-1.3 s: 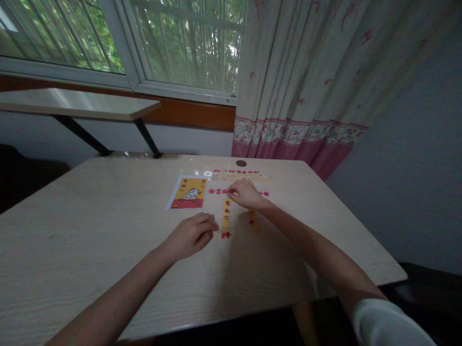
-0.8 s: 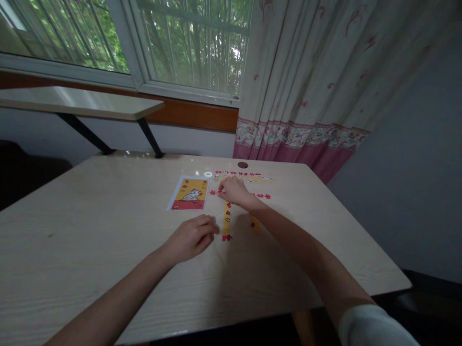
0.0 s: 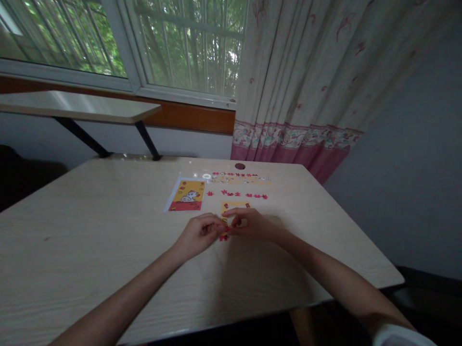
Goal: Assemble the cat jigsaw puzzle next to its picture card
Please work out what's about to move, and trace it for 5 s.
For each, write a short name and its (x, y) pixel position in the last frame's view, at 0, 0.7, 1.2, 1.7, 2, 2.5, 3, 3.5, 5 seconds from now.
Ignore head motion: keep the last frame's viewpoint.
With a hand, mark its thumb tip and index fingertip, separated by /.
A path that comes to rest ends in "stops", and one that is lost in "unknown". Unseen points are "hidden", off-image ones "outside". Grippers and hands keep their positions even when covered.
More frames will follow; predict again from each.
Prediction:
red and yellow puzzle piece: (227, 229) (227, 219) (252, 229) (254, 237) stops
left hand: (223, 227)/(224, 232) (218, 219)/(220, 222) (213, 227)/(217, 226) (211, 228)/(217, 227) (211, 229)/(216, 228) (211, 234)/(220, 234) (211, 234)/(220, 234) (215, 241)/(225, 239) (219, 247)/(226, 241)
right hand: (228, 234)/(222, 218) (231, 221)/(231, 217) (256, 232)/(256, 228) (258, 240)/(258, 235) (259, 240)/(257, 235) (259, 240)/(255, 240) (258, 239)/(256, 239) (255, 238)/(252, 224) (254, 235)/(250, 226)

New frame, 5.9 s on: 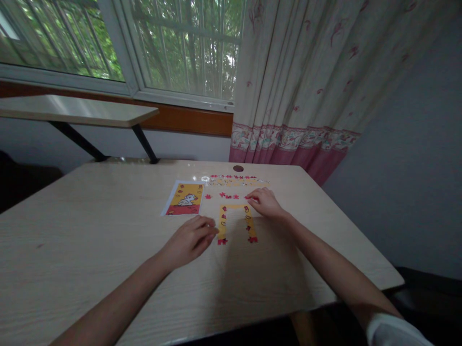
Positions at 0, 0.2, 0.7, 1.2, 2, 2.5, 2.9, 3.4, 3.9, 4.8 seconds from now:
red puzzle piece with dark marking: (228, 196) (228, 196) (229, 198) (229, 235) (227, 228) (227, 231) (222, 251) stops
left hand: (210, 237)/(219, 234) (210, 236)/(219, 233) (211, 235)/(219, 234) (224, 233)/(227, 235) (220, 229)/(220, 233) (222, 229)/(222, 234) (209, 228)/(211, 231) (210, 230)/(211, 233) (211, 228)/(212, 231) (208, 195)/(208, 196)
right hand: (249, 200)/(247, 199) (234, 198)/(233, 196) (231, 200)/(231, 198) (234, 235)/(233, 236) (232, 229)/(232, 229) (233, 230)/(232, 231) (230, 255)/(231, 253) (230, 254)/(231, 254) (239, 242)/(239, 242) (251, 219)/(252, 221)

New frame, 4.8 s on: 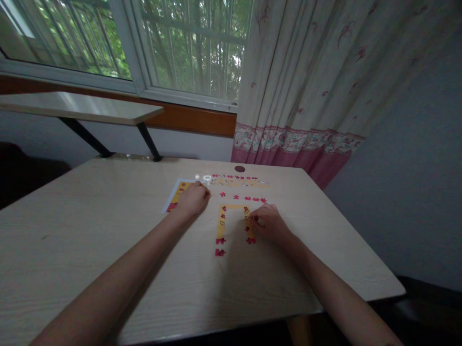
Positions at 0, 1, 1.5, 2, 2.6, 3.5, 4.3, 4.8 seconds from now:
red puzzle piece: (209, 195) (223, 232) (226, 233) (221, 244) stops
left hand: (208, 194)/(208, 195) (224, 234)/(225, 221) (215, 230)/(219, 221) (216, 256)/(220, 221) (219, 253)/(222, 222) (220, 256)/(221, 222) (218, 242)/(221, 219) (222, 243)/(222, 218)
right hand: (250, 219)/(250, 222) (229, 239)/(227, 233) (232, 235)/(233, 232) (224, 250)/(225, 246) (224, 251)/(226, 245) (224, 248)/(222, 245) (230, 243)/(226, 243) (254, 220)/(250, 220)

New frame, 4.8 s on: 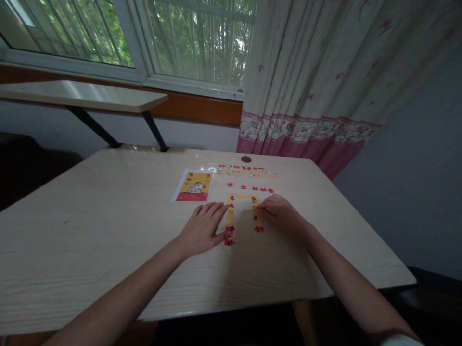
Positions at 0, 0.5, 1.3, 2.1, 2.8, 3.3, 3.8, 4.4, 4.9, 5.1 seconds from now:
red puzzle piece: (271, 190) (271, 190) (271, 190) (271, 190) (271, 190) (271, 190) (271, 190) (270, 191) (263, 196) (251, 208)
left hand: (231, 231)/(230, 207) (231, 240)/(235, 217) (185, 193)/(183, 184) (177, 198)/(170, 188) (177, 198)/(171, 188) (177, 197)/(170, 187) (176, 197)/(170, 187) (176, 195)/(169, 187) (191, 189)/(192, 189) (238, 212)/(239, 215)
right hand: (262, 209)/(257, 210) (260, 213)/(255, 209) (258, 214)/(254, 210) (259, 213)/(254, 209) (259, 214)/(256, 209) (259, 212)/(256, 209) (274, 192)/(272, 191) (271, 193)/(270, 191) (263, 197)/(259, 196) (252, 207)/(251, 202)

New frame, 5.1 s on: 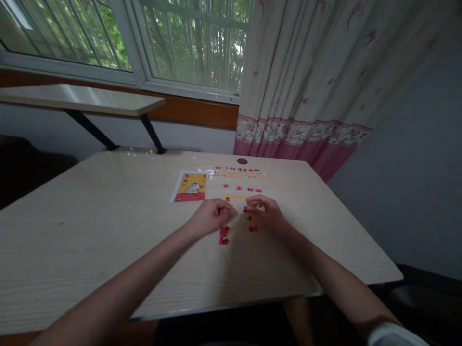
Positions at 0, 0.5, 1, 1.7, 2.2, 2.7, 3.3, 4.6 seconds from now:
red puzzle piece: (245, 209) (240, 211) (252, 203) (255, 232) stops
left hand: (233, 212)/(234, 216) (239, 214)/(237, 218) (228, 217)/(230, 207) (226, 226)/(228, 206) (226, 226)/(228, 207) (226, 227)/(228, 207) (226, 228)/(229, 207) (227, 215)/(231, 211)
right hand: (246, 208)/(246, 203) (241, 215)/(244, 212) (253, 207)/(254, 204) (256, 237)/(256, 232) (257, 239)/(256, 232) (258, 238)/(253, 234) (255, 237)/(251, 223) (253, 195)/(253, 194)

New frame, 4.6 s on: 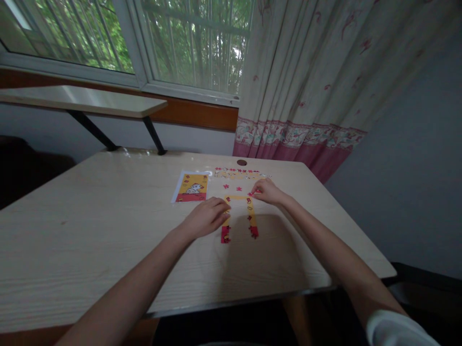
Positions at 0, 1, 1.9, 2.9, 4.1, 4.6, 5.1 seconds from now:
red puzzle piece: (251, 193) (248, 218) (249, 218) (256, 240) stops
left hand: (228, 215)/(232, 211) (243, 220)/(245, 216) (244, 221)/(245, 216) (247, 254)/(254, 245) (230, 218)/(235, 207) (225, 221)/(229, 203) (224, 222)/(227, 203)
right hand: (252, 196)/(253, 195) (251, 217)/(249, 215) (252, 221)/(252, 217) (260, 244)/(259, 239) (254, 219)/(251, 208) (252, 219)/(248, 201) (252, 222)/(248, 198)

